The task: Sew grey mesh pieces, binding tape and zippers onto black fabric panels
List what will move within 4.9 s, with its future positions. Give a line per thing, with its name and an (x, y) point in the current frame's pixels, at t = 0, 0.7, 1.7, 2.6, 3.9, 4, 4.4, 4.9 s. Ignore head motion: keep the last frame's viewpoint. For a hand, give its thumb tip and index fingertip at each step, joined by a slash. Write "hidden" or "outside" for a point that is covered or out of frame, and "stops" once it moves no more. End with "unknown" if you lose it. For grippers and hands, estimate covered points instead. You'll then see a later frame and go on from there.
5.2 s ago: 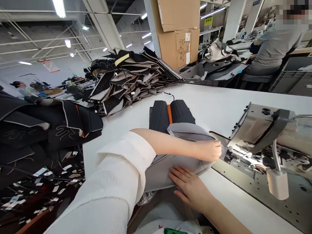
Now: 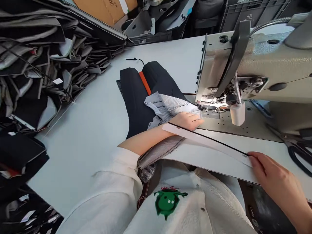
black fabric panel with orange stripe and grey backing: (155, 107) hidden (159, 106) (155, 107) (153, 114) (153, 115) (155, 108) (157, 104)
white strip with black edge: (207, 142) (176, 161) (189, 164) (201, 158) (198, 137) (199, 135) (198, 126) (199, 118)
right hand: (250, 159)/(246, 157) (199, 132)/(198, 121) (203, 131)/(200, 131) (206, 130)/(202, 129) (190, 163)/(184, 161) (192, 161)/(186, 159) (192, 159)/(189, 149) (195, 149)/(194, 136)

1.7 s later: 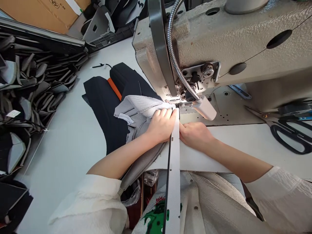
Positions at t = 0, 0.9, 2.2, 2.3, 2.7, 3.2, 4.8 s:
black fabric panel with orange stripe and grey backing: (129, 117) (125, 119) (121, 130) (120, 131) (122, 122) (124, 116) (132, 94)
white strip with black edge: (174, 172) (186, 162) (178, 141) (179, 138) (177, 128) (176, 119) hidden
left hand: (173, 122)/(175, 111) (176, 126)/(177, 112) (182, 140)/(178, 121) (182, 141)/(179, 123) (174, 139)/(178, 126) (175, 135)/(177, 126) (168, 104)/(166, 105)
right hand: (184, 131)/(182, 131) (186, 129)/(183, 129) (172, 174)/(167, 172) (174, 171)/(169, 168) (176, 166)/(171, 156) (178, 153)/(175, 140) (181, 125)/(180, 125)

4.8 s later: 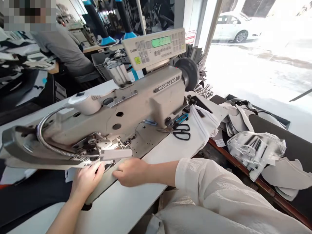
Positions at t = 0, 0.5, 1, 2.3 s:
black fabric panel with orange stripe and grey backing: (37, 190) (27, 229) outside outside
right hand: (122, 176)/(123, 177) (123, 179)/(123, 181) (122, 192)/(106, 186) outside/(48, 219)

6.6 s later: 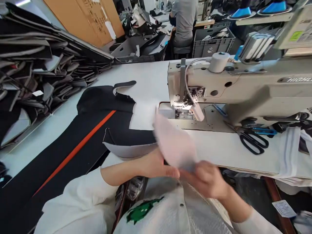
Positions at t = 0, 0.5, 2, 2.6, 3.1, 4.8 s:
black fabric panel with orange stripe and grey backing: (88, 136) (91, 136) (114, 117) (115, 116) (113, 118) (116, 118)
grey oval mesh piece: hidden (115, 153) (168, 132) (170, 132) (168, 132) (160, 115)
left hand: (179, 169)/(183, 145) (123, 136)/(125, 138) (176, 121)/(177, 117) (176, 120)/(177, 116) (174, 122)/(176, 118) (174, 121)/(178, 120)

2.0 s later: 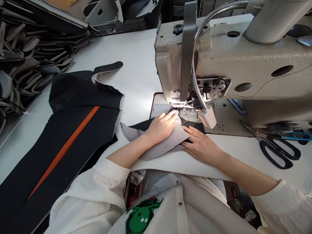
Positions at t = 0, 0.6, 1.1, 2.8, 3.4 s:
grey oval mesh piece: (165, 138) (168, 137) (165, 138) (153, 116) (153, 111)
left hand: (175, 122)/(176, 115) (175, 120)/(177, 114) (173, 122)/(175, 117) (173, 122)/(178, 119) (174, 121)/(177, 122)
right hand: (181, 148)/(179, 144) (185, 143)/(180, 140) (185, 144)/(182, 140) unknown

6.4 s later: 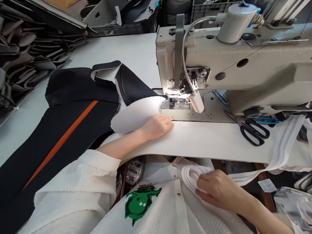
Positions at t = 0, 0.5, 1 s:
long white zipper tape: (253, 174) (217, 151) (223, 168)
right hand: (199, 186)/(206, 193) (206, 150)/(207, 150) (179, 174)/(173, 167)

